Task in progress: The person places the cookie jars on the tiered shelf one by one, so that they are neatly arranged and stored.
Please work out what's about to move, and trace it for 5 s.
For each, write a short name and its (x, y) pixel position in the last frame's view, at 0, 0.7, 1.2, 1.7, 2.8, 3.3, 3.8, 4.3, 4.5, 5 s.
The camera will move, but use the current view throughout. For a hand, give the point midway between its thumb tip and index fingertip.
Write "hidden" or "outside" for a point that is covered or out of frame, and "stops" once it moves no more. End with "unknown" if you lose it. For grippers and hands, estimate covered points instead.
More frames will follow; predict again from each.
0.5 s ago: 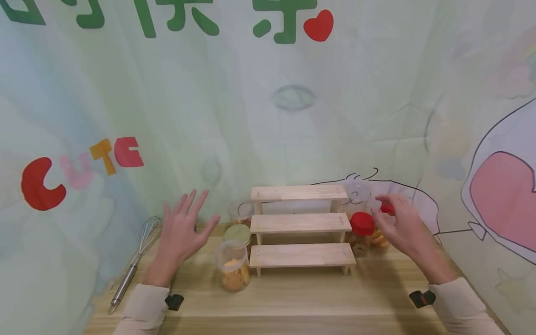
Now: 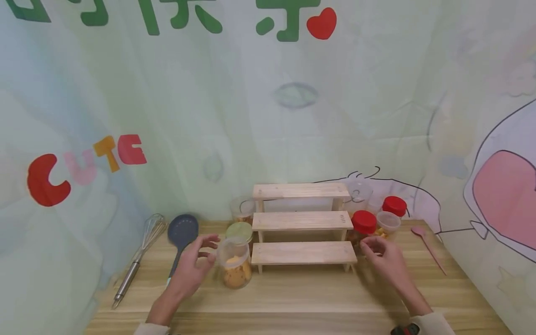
wide clear jar of round cookies: (235, 263) (233, 258) (249, 235) (279, 208) (319, 177) (327, 175) stops
left hand: (211, 241) (222, 246) (237, 225) (269, 200) (305, 181) (312, 181) (310, 183) (291, 198) (269, 204) (230, 221)
right hand: (350, 242) (340, 245) stops

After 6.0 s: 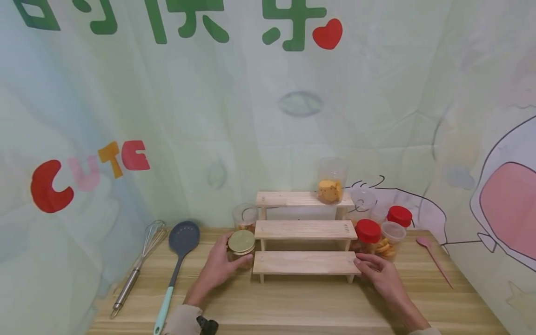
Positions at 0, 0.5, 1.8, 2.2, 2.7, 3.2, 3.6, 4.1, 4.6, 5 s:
cookie jar with green-gold lid: (242, 248) (238, 243) (269, 192) (280, 189) (289, 187) (304, 185) stops
left hand: (235, 242) (231, 236) (261, 186) (270, 184) (278, 191) (291, 188) (286, 188) (237, 200) (236, 214) (237, 220)

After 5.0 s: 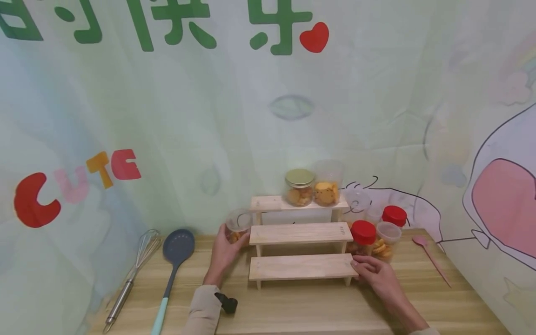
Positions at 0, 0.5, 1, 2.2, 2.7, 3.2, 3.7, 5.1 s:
wide clear jar of small biscuits: (238, 228) (230, 221) (228, 204) (255, 189) (267, 185) (271, 184) stops
left hand: (232, 226) (225, 218) (221, 201) (246, 185) (260, 184) (263, 184) (264, 187) (246, 254)
right hand: (341, 258) (341, 258) (341, 258) (340, 258) (340, 258) (340, 258) (340, 258) (347, 226)

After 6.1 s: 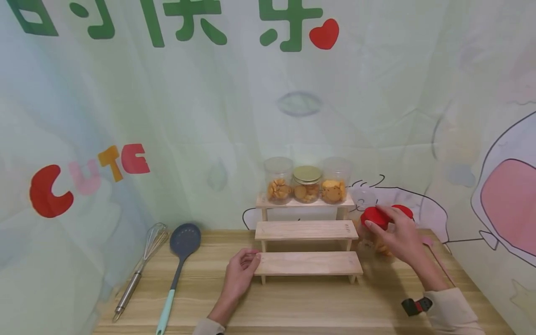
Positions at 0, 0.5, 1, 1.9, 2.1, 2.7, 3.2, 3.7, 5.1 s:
red-lidded jar of dark cookies: (372, 228) (371, 217) (341, 212) (290, 212) stops
slim cookie jar with translucent lid: (384, 248) (384, 248) (384, 248) (384, 248) (384, 248) (384, 248) (384, 248) (390, 240) (383, 221)
right hand: (359, 213) (360, 201) (332, 195) (275, 196) (273, 197) (295, 206) (354, 217) (380, 226) (373, 208)

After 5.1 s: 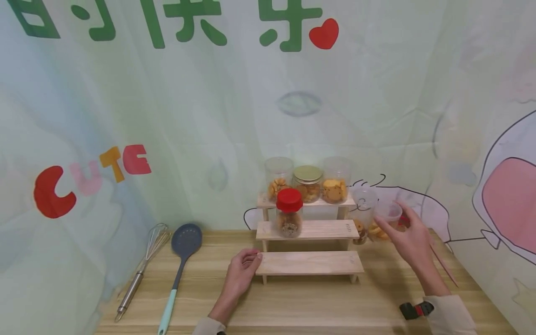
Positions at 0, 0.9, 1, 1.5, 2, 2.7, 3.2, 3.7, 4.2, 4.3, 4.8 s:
slim cookie jar with translucent lid: (384, 221) (336, 210) (333, 211) (319, 213) (312, 213) stops
right hand: (374, 207) (325, 197) (320, 198) (306, 199) (299, 200) (318, 207) (357, 213) (388, 206) (389, 209) stops

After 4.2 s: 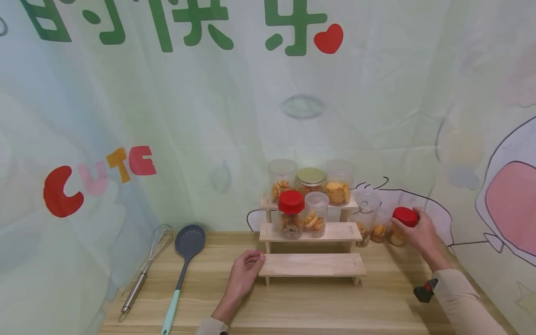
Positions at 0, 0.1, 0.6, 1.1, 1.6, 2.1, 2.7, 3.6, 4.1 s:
red-lidded jar of golden cookies: (401, 227) (401, 227) (403, 229) (398, 226) (375, 219) (348, 215) (338, 214) stops
right hand: (392, 212) (392, 213) (394, 214) (390, 209) (366, 199) (338, 199) (330, 198) (361, 199) (376, 206)

